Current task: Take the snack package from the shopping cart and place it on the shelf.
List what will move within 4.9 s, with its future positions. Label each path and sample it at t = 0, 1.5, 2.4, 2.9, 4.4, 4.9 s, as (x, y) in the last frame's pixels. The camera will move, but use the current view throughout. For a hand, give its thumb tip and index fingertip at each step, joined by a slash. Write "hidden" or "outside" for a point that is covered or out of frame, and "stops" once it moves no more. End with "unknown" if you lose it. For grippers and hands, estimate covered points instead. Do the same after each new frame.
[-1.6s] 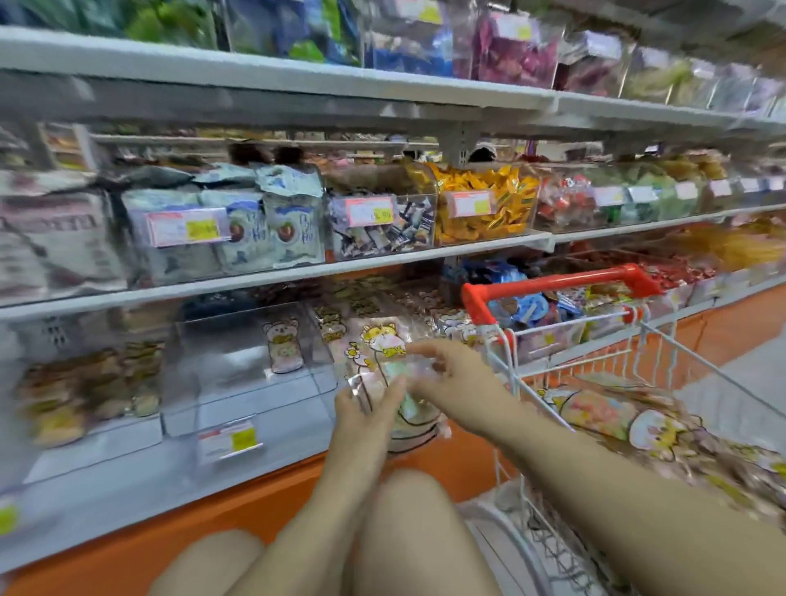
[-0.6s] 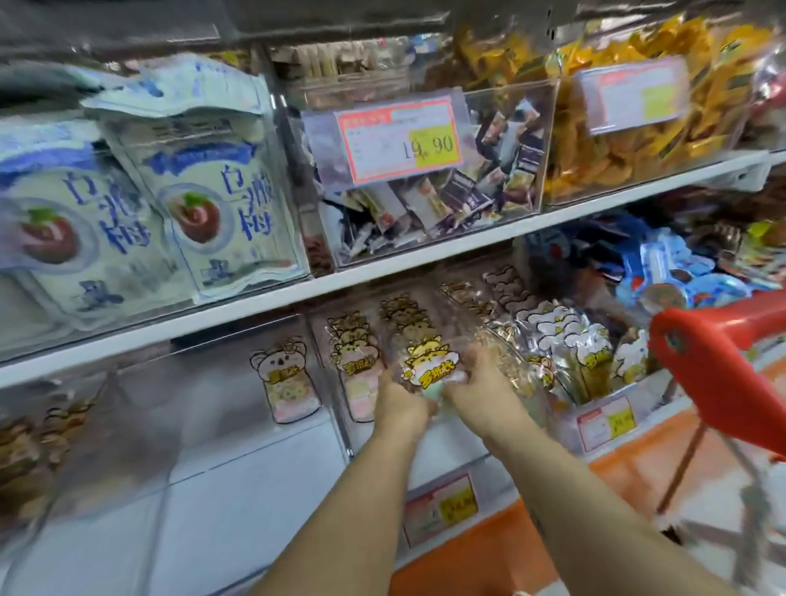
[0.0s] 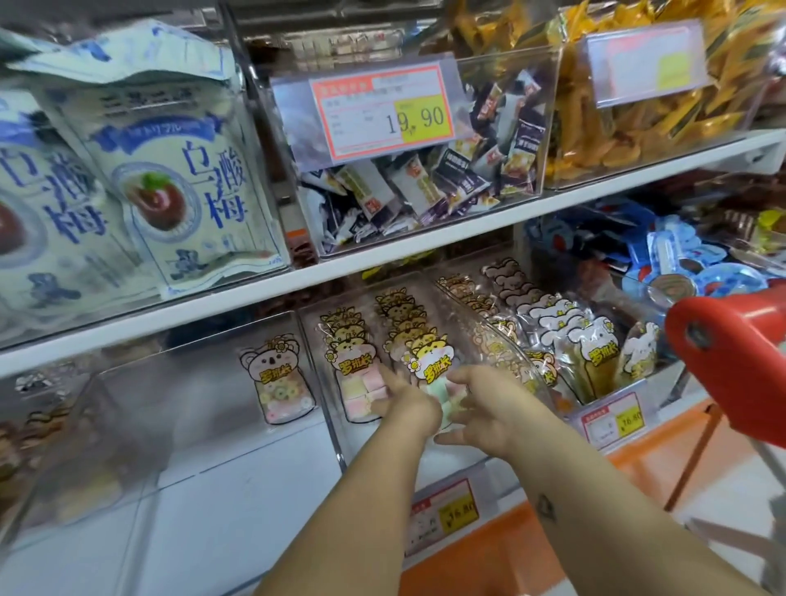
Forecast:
left hand: (421, 393)/(374, 373) (691, 595)/outside unknown
right hand: (446, 389)/(441, 389) outside outside unknown

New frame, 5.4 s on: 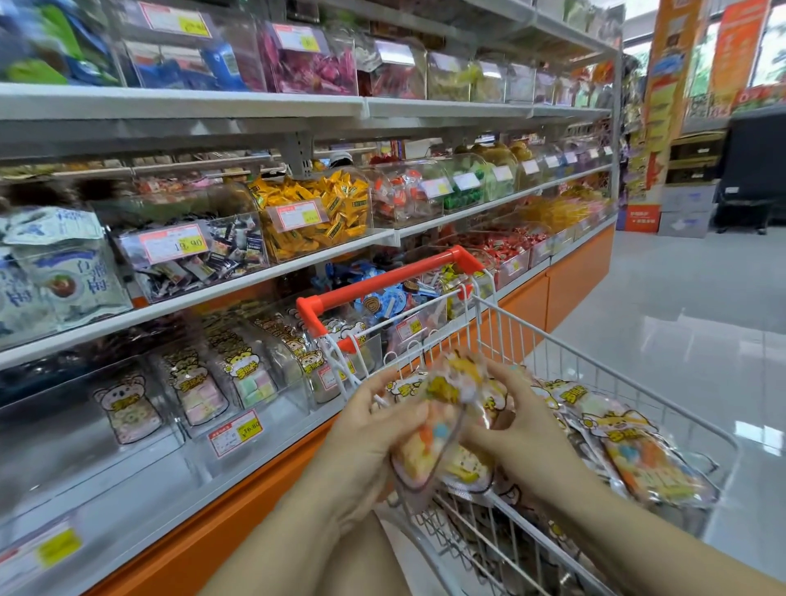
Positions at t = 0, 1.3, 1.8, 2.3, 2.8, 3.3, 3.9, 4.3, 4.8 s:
fox colorful candy packets: (432, 424) (379, 400) (260, 465) (15, 547) outside outside outside outside outside
fox colorful candy packet: hidden (500, 354) (279, 408) outside outside outside outside outside outside
left hand: (389, 345)/(361, 310) (384, 423)/(384, 402) (251, 425)/(264, 425) (9, 535)/(18, 516) outside outside outside outside outside
right hand: (434, 434)/(462, 359) (519, 311)/(512, 316) (304, 353)/(309, 367) (38, 449)/(77, 420) outside outside outside outside outside

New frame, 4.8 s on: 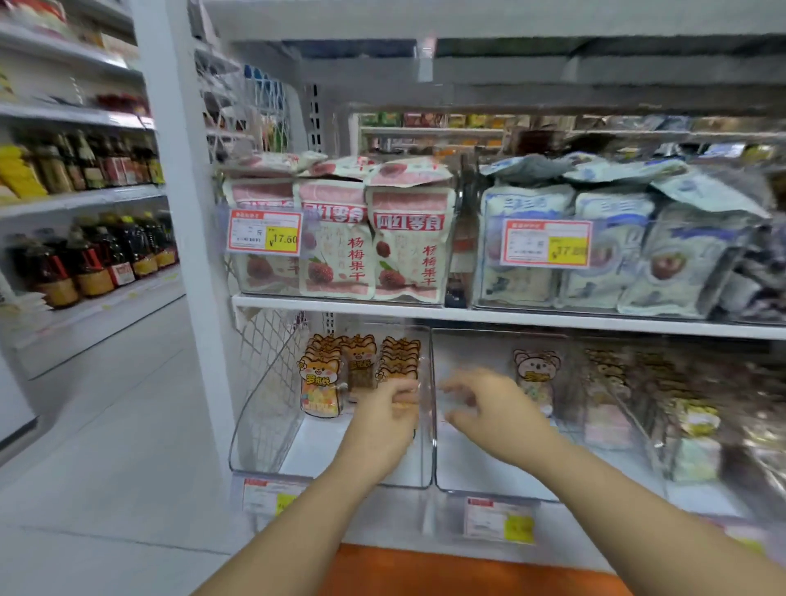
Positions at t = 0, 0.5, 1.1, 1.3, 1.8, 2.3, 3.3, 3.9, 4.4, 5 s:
tiger marshmallow packet: hidden hidden hidden hidden hidden outside outside outside (745, 441) (646, 462)
tiger marshmallow packet: hidden hidden hidden hidden hidden outside hidden outside (758, 427) (649, 453)
left hand: (411, 409)/(418, 385) outside unknown
right hand: (444, 415)/(433, 391) outside unknown

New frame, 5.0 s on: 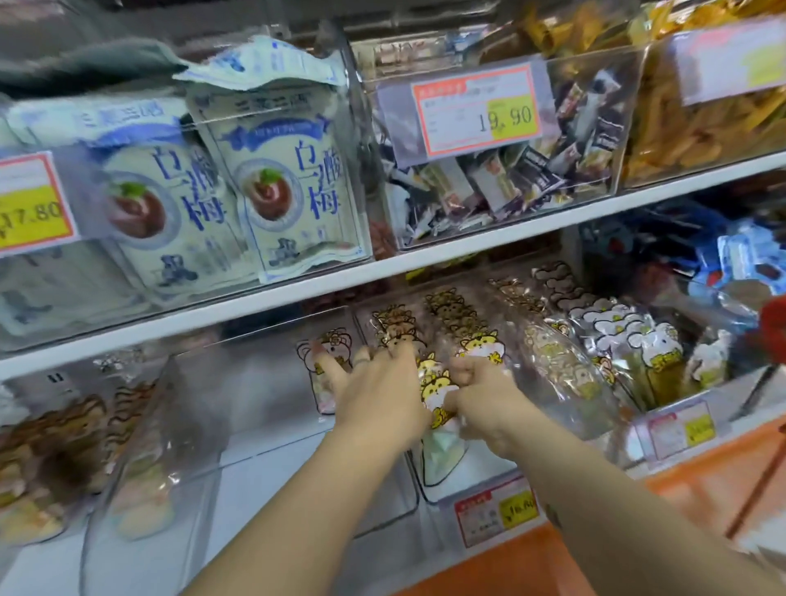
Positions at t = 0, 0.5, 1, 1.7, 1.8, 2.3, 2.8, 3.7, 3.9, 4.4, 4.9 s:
tiger marshmallow packet: (437, 424) (428, 409) (425, 401) (415, 385) (416, 384) (417, 381) (425, 402) stops
tiger marshmallow packet: (440, 412) (432, 403) (503, 372) (481, 373) (479, 376) (481, 373) (488, 378) stops
left hand: (434, 409)/(411, 350) (408, 398)/(403, 369) (392, 388)/(389, 335) (444, 448)/(464, 399) (439, 450)/(463, 395) (465, 448)/(466, 412) (561, 481)/(583, 440) outside outside unknown
right hand: (446, 408)/(442, 370) (439, 459)/(423, 436) (465, 432)/(476, 436) (494, 406)/(480, 373) (497, 408)/(470, 356) (505, 406)/(481, 358) (562, 458)/(536, 413) outside outside unknown

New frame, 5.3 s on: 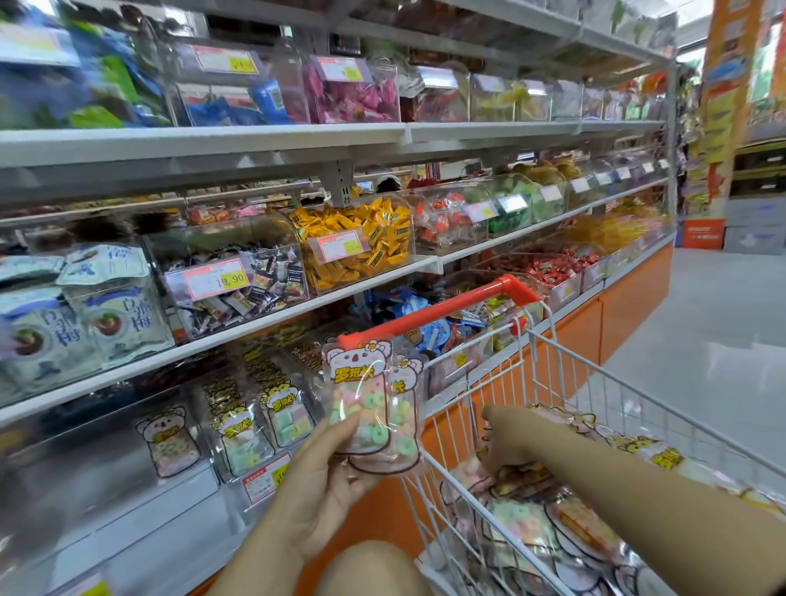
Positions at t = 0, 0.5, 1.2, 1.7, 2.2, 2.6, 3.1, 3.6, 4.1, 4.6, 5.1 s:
koala ring candy packets: (366, 403) (361, 402) (449, 441) (421, 433) (346, 446) (121, 497) (43, 511) (65, 488) (106, 471) (110, 468) (112, 469)
koala ring candy packet: (479, 469) (462, 360) (425, 401) (418, 396) (347, 410) (156, 475) (92, 490) (94, 485) (120, 476) (124, 474) (135, 469)
koala ring candy packet: hidden hidden (535, 424) (517, 425) (456, 341) (226, 447) (132, 467) (109, 482) (132, 476) (133, 476) (172, 457)
left hand: (361, 427)/(368, 412) (361, 429)/(344, 391) (416, 421)/(449, 424) (418, 422)/(409, 401) (350, 438)/(344, 414) (172, 483)/(177, 460) (93, 529)/(79, 470) (102, 495)/(85, 489) (121, 482)/(100, 469) (125, 495)/(108, 453) (141, 481)/(79, 468)
right hand: (480, 477)/(488, 420) (487, 347)/(457, 311) (446, 376)/(430, 355) (517, 444)/(532, 404) (435, 370)/(462, 298) (219, 463)/(235, 461) (105, 493)/(144, 468) (93, 512)/(98, 491) (134, 482)/(158, 449) (144, 486)/(160, 457) (189, 455)/(195, 441)

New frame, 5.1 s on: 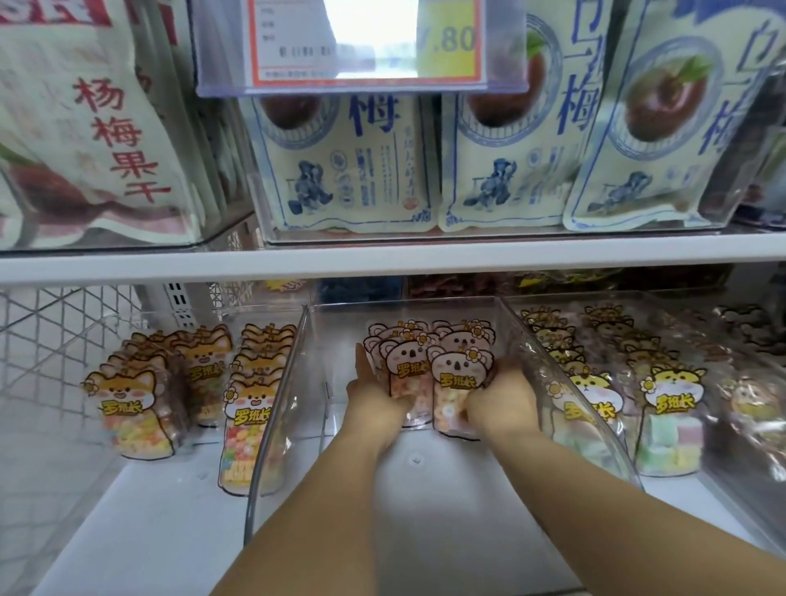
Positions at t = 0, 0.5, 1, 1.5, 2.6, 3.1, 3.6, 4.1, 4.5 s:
koala ring candy packet: (461, 391) (458, 381) (466, 374) stops
left hand: (414, 398)/(355, 345) (414, 385)/(356, 344) (413, 396)/(371, 345) (404, 394)/(384, 335) (428, 411)/(420, 393) unknown
right hand: (485, 402)/(490, 382) (445, 453)/(422, 408) (458, 435)/(445, 392) (441, 434)/(437, 379) (466, 438)/(461, 413) unknown

